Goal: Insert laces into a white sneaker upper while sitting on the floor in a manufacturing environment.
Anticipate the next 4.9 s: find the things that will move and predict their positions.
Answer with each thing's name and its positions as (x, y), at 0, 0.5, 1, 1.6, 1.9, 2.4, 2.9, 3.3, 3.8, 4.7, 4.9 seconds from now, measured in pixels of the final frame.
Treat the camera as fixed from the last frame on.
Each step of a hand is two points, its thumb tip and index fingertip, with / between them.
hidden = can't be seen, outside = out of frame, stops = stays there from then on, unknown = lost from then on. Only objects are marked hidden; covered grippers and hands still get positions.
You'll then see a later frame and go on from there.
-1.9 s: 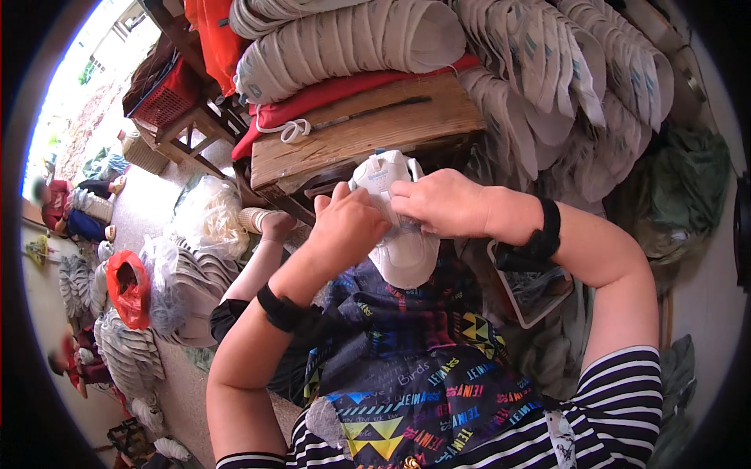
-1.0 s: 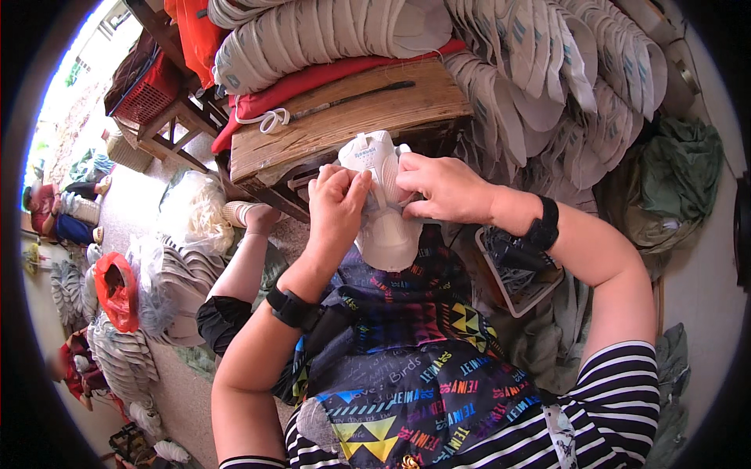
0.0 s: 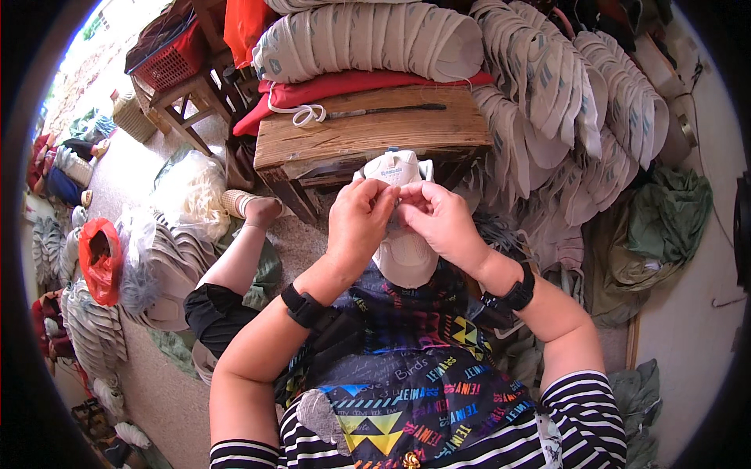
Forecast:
white sneaker upper: (401, 229) (398, 216) (391, 212) (396, 220) (397, 221) (395, 220) (399, 220) (400, 221) (402, 218) (398, 222) (398, 222)
blue-grey shoelace: (397, 213) (382, 225) (472, 197) (364, 200) (367, 199) (371, 223) (390, 218) (393, 222) (391, 170) (400, 221) (399, 218)
left hand: (393, 194)/(388, 198) (366, 179)/(372, 176) (439, 275)/(449, 278) (313, 115)/(341, 128) (295, 115)/(323, 126) (340, 210)/(344, 217) (379, 227)/(361, 231) (357, 208)/(354, 228) outside (172, 189)/(176, 188) (164, 222)/(167, 223)
right hand: (403, 205)/(399, 197) (411, 214)/(410, 209) unknown

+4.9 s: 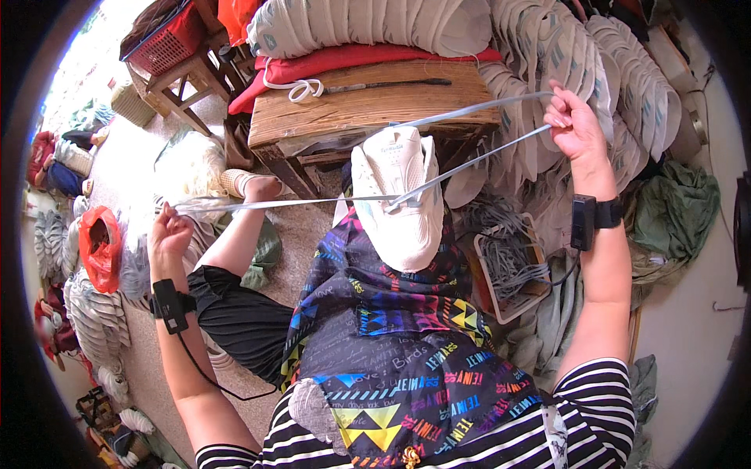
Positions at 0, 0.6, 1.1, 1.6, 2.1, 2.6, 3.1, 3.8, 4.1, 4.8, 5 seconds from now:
left hand: (163, 203)/(166, 204) (115, 233)/(115, 235) (320, 184)/(332, 184) (367, 196)/(372, 200) (377, 211)/(372, 225) (378, 210)/(363, 215) (385, 207)/(374, 208) (367, 209)/(373, 196) (381, 199)/(371, 197) (385, 167)/(394, 174) (383, 173)/(382, 153)
right hand: (557, 87)/(551, 82) (693, 172)/(692, 164) (420, 208)/(425, 200) (432, 179)/(428, 175) (456, 181)/(451, 164) (440, 196)/(441, 199) (430, 195)/(440, 199) (436, 200)/(425, 179) (417, 196)/(423, 188) (427, 161)/(424, 172) (415, 171)/(411, 163)

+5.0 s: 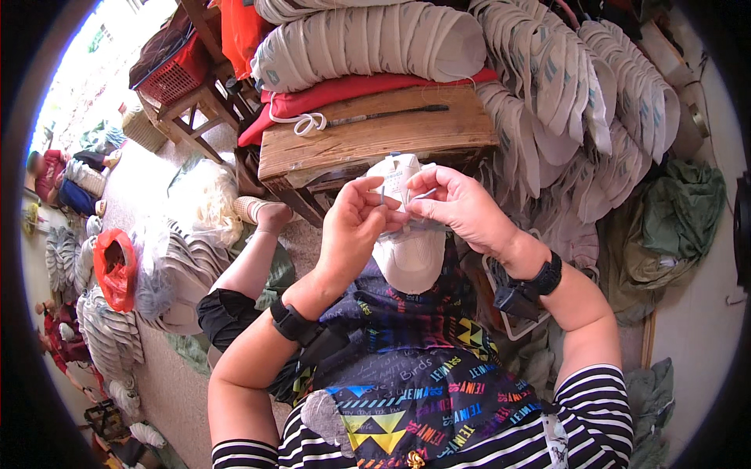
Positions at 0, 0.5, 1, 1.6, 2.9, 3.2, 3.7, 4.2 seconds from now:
blue-grey shoelace: (408, 224) (418, 220) (500, 228) (386, 204) (392, 223) (383, 209) (402, 214) (408, 219)
left hand: (385, 202)/(384, 182) (398, 200)/(397, 177) (459, 280)/(459, 296) (356, 113)/(385, 148) (418, 73)/(464, 121) (380, 81)/(427, 107) (208, 152)/(219, 148) (178, 220)/(183, 216)
right hand: (415, 198)/(411, 190) (411, 176)/(402, 172) unknown

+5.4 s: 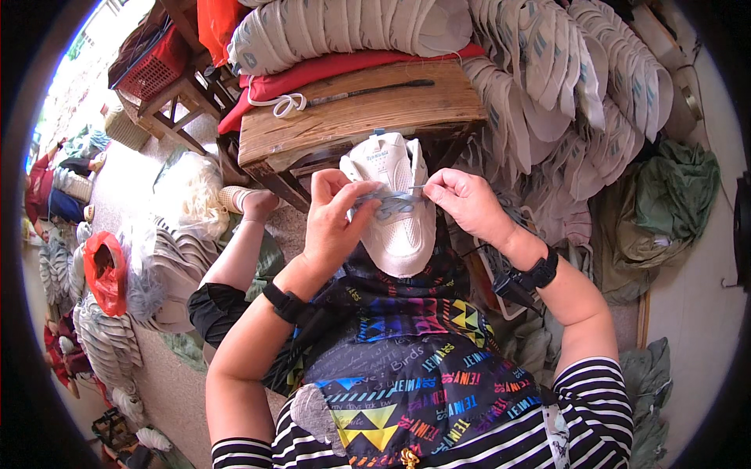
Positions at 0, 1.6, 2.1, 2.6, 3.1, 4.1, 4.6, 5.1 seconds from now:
white sneaker upper: (393, 206) (392, 210) (394, 207) (391, 206) (391, 208) (391, 208) (390, 223) (405, 223)
blue-grey shoelace: (395, 199) (393, 210) (397, 207) (390, 207) (395, 208) (390, 206) (367, 206) (453, 132)
left hand: (369, 202)/(366, 186) (367, 219)/(355, 209) (354, 191)/(365, 202) (357, 213)/(363, 222) (359, 216)/(357, 225) (373, 199)/(363, 197) (369, 115)/(376, 123) (416, 144)/(422, 188)
right hand: (428, 190)/(427, 194) (425, 194)/(424, 186) (426, 188)/(419, 173) (409, 188)/(416, 184) (392, 169)/(400, 175) (405, 191)/(410, 180) (381, 176)/(383, 191) outside

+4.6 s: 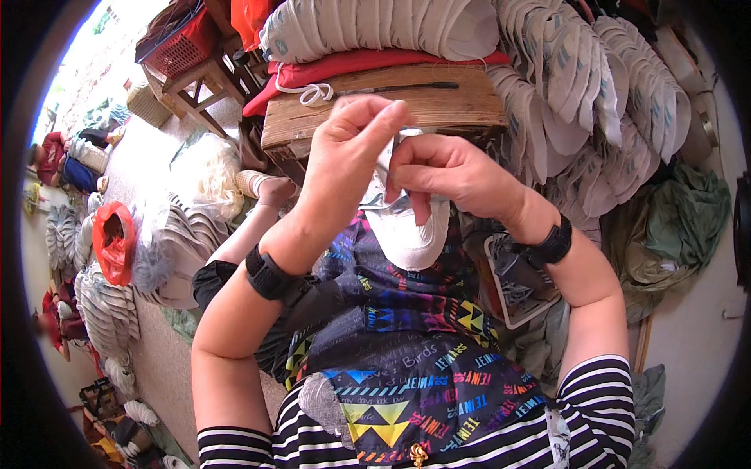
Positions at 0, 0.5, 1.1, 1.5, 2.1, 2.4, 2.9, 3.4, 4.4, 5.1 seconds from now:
blue-grey shoelace: (387, 193) (475, 130) (406, 191) (405, 189) (399, 192) (402, 192) (401, 189) (392, 189) (422, 186) (409, 193)
left hand: (397, 107)/(402, 116) (439, 139)/(441, 182) (398, 96)/(412, 141) (379, 74)/(405, 124) (371, 76)/(402, 112) (353, 76)/(389, 104) (359, 89)/(389, 120) (318, 78)/(360, 93) (158, 195)/(160, 186) (368, 178)/(368, 164)
right hand: (403, 166)/(404, 181) outside (430, 193)/(429, 181) (429, 197)/(430, 185) (411, 180)/(415, 183) (433, 189)/(431, 181) (424, 191)/(425, 184) (381, 166)/(371, 166) (683, 167)/(680, 158) (439, 183)/(442, 185)

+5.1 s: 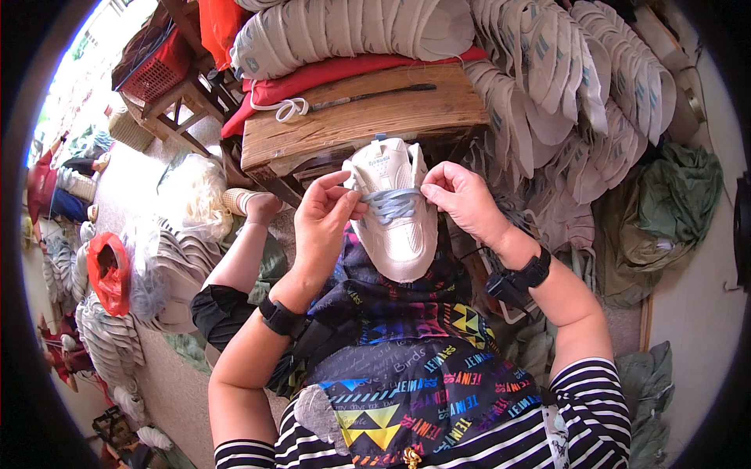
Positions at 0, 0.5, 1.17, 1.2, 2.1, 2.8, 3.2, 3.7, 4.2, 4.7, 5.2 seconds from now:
white sneaker upper: (394, 210) (392, 210) (396, 214) (396, 215) (388, 212) (384, 214) (381, 216) (376, 218) (375, 217) (382, 215) (392, 214)
blue-grey shoelace: (393, 202) (393, 202) (396, 208) (395, 208) (393, 202) (385, 203) (365, 206) (378, 210) (383, 204) (372, 195) (385, 191)
left hand: (351, 191)/(350, 175) (359, 197)/(349, 189) (364, 203)/(361, 188) (363, 203)/(361, 189) (371, 190)/(361, 193) (374, 166)/(374, 174) (317, 169)/(332, 174) (341, 205)/(350, 201) (349, 208)/(351, 209) (364, 187)/(356, 186) (382, 192)/(376, 186)
right hand: (424, 188)/(426, 189) (424, 179)/(429, 172) (424, 177)/(413, 169) (424, 179)/(412, 170) (399, 176)/(410, 181) (402, 168)/(400, 158) (393, 183)/(386, 173) (384, 175)/(377, 163) (375, 164)/(365, 155) (290, 103)/(283, 101) (371, 131)/(371, 119)

